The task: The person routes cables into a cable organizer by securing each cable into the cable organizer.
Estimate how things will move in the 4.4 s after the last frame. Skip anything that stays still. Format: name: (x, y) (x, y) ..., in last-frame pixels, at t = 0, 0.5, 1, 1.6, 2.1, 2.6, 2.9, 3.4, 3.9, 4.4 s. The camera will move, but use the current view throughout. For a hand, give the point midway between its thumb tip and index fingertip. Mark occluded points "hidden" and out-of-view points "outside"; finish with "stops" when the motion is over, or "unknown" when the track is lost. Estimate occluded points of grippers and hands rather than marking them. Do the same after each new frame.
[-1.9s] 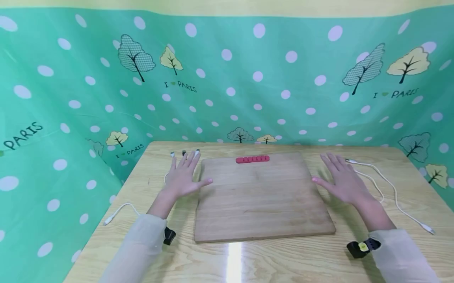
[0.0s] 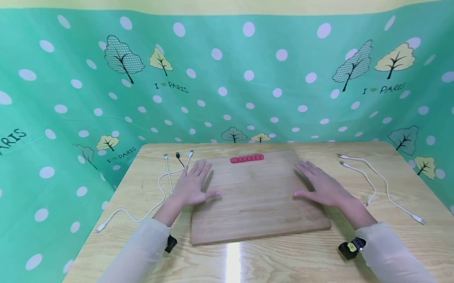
left hand: (212, 178) (216, 187) (217, 190) (217, 191) (219, 192) (218, 193) (219, 193) (221, 193) (222, 191) (225, 187)

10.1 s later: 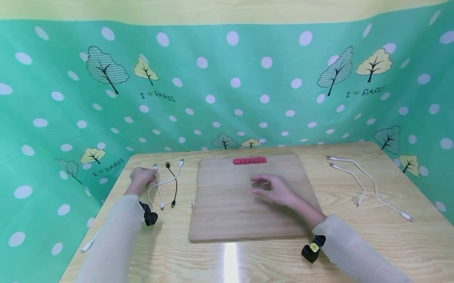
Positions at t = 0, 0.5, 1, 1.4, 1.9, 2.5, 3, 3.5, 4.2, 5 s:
short white cable: (159, 187) (159, 187) (159, 189) (158, 191) (163, 190) (176, 184) (192, 181) (200, 183) (208, 184) (219, 178)
right hand: (249, 187) (236, 185) (224, 186) (214, 189) (200, 193) (187, 199) (191, 194) (194, 194) (205, 195) (220, 193)

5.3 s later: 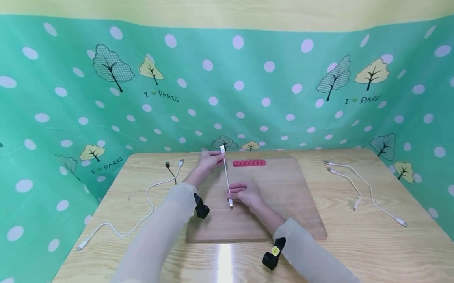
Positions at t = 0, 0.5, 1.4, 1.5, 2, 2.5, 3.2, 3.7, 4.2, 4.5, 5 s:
short white cable: (227, 176) (236, 174) (241, 175) (241, 175) (240, 175) (238, 174) (240, 178) (240, 180) (240, 181) (242, 177) (242, 177)
left hand: (221, 154) (230, 154) (238, 155) (238, 155) (238, 157) (238, 157) (238, 157) (238, 158) (236, 156) (230, 157) (213, 160)
right hand: (225, 193) (236, 191) (241, 188) (241, 189) (240, 191) (240, 189) (240, 193) (239, 196) (242, 192) (243, 187) (239, 186)

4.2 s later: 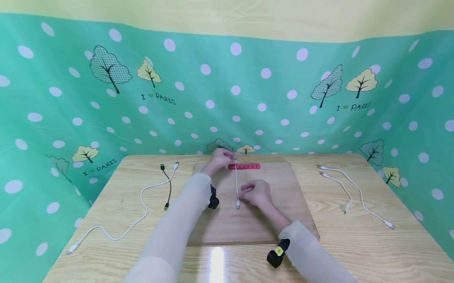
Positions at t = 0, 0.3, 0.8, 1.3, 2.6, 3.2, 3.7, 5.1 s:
long white cable: (140, 219) (140, 219) (140, 219) (140, 219) (106, 227) (103, 223) (140, 229) (204, 216)
left hand: (232, 159) (226, 160) (209, 163) (188, 166) (171, 174) (171, 170) (175, 166) (213, 156)
right hand: (237, 194) (238, 190) (235, 189) (227, 190) (213, 192) (206, 192) (200, 193) (194, 186)

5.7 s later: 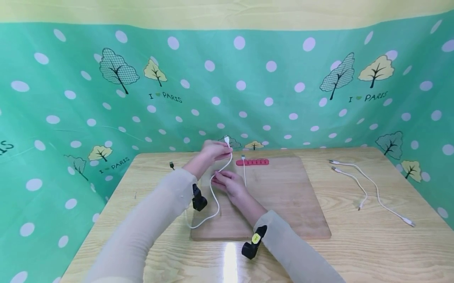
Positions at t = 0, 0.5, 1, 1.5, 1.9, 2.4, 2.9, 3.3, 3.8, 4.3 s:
long white cable: (218, 209) (242, 213) (255, 218) (260, 219) (260, 219) (261, 220) (261, 220) (261, 219) (261, 217) (261, 222)
left hand: (227, 147) (228, 143) (235, 148) (242, 152) (244, 153) stops
right hand: (212, 174) (222, 181) (236, 193) (247, 194) (248, 194) (249, 194) (248, 195) (248, 195) (249, 195) (250, 199)

